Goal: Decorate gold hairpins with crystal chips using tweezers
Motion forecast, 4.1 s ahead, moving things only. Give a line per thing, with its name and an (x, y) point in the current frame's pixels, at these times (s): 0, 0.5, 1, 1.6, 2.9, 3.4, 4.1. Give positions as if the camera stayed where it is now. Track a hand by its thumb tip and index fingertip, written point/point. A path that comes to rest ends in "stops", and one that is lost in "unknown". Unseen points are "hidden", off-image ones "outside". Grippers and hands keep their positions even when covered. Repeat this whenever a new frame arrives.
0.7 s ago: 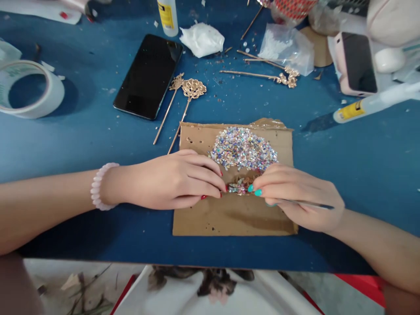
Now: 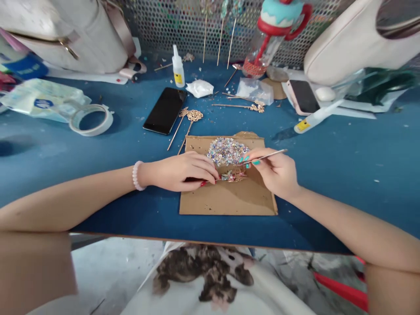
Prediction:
metal tweezers: (261, 158) (258, 155) (259, 150) (258, 151) (255, 150) stops
gold hairpin decorated with crystal chips: (222, 178) (221, 171) stops
left hand: (204, 181)/(215, 187) (211, 188)/(228, 170) (209, 186)/(229, 172) (209, 187)/(229, 170) (209, 187)/(230, 167) stops
right hand: (251, 160)/(245, 160) (252, 156)/(245, 156) (255, 153)/(247, 151) stops

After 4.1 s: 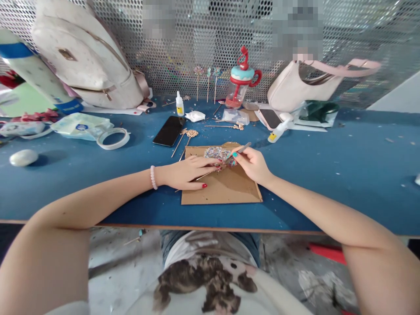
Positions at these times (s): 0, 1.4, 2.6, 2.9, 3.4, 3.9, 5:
left hand: (206, 185)/(221, 168) (204, 182)/(220, 170) (203, 183)/(220, 172) (203, 182)/(218, 174) (204, 183)/(219, 174) (203, 183)/(220, 175) (202, 182)/(217, 177)

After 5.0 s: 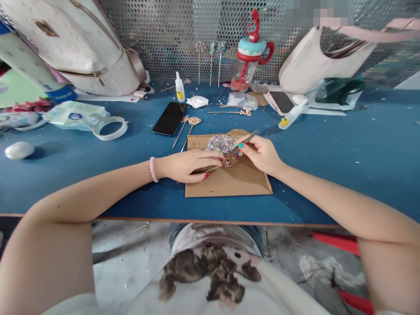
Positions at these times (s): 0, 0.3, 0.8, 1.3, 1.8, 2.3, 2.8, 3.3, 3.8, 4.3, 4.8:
left hand: (206, 173)/(223, 168) (206, 173)/(224, 168) (206, 170)/(224, 166) (207, 163)/(220, 162) (209, 165)/(223, 161) (209, 166)/(223, 165) (208, 165)/(222, 158) (209, 164)/(222, 155) (208, 161)/(219, 151) (204, 153)/(210, 140) (206, 158)/(212, 143)

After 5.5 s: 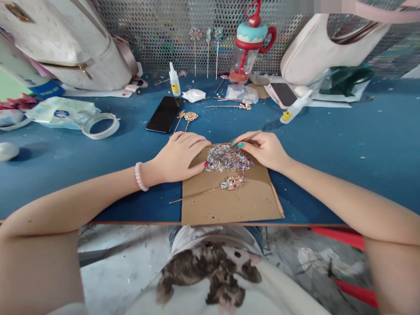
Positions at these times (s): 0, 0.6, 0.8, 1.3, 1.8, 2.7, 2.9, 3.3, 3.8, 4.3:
metal tweezers: (244, 140) (245, 151) (244, 151) (245, 143) stops
left hand: (205, 163)/(210, 147) (205, 185)/(202, 187) (202, 180)/(200, 182) (202, 178)/(196, 179) (203, 179)/(197, 180) stops
right hand: (237, 143)/(233, 146) (238, 155)/(235, 157) (238, 155)/(235, 157) (237, 144)/(234, 148) stops

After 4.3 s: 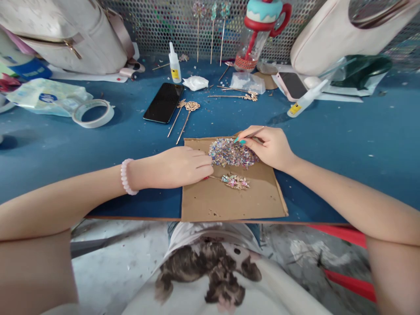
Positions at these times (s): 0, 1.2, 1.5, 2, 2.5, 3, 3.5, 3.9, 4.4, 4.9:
gold hairpin decorated with crystal chips: (217, 178) (217, 178) (216, 178) (216, 177) (218, 177) (217, 178) (217, 178) (212, 173) (202, 174) (199, 175)
left hand: (207, 172)/(201, 173) (206, 172)/(202, 174) (206, 172)/(202, 174) (207, 172)/(203, 174) (207, 172)/(202, 173) (207, 171)/(202, 172) (204, 170)/(200, 172) (195, 167)/(195, 170) (181, 171)/(185, 176) (183, 174)/(193, 179)

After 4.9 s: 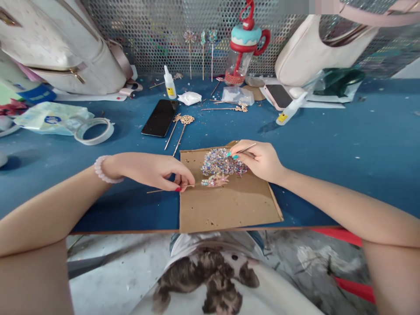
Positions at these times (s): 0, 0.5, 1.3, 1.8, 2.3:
left hand: (179, 185)/(190, 189) (181, 185)/(193, 189) (181, 188)/(198, 184) stops

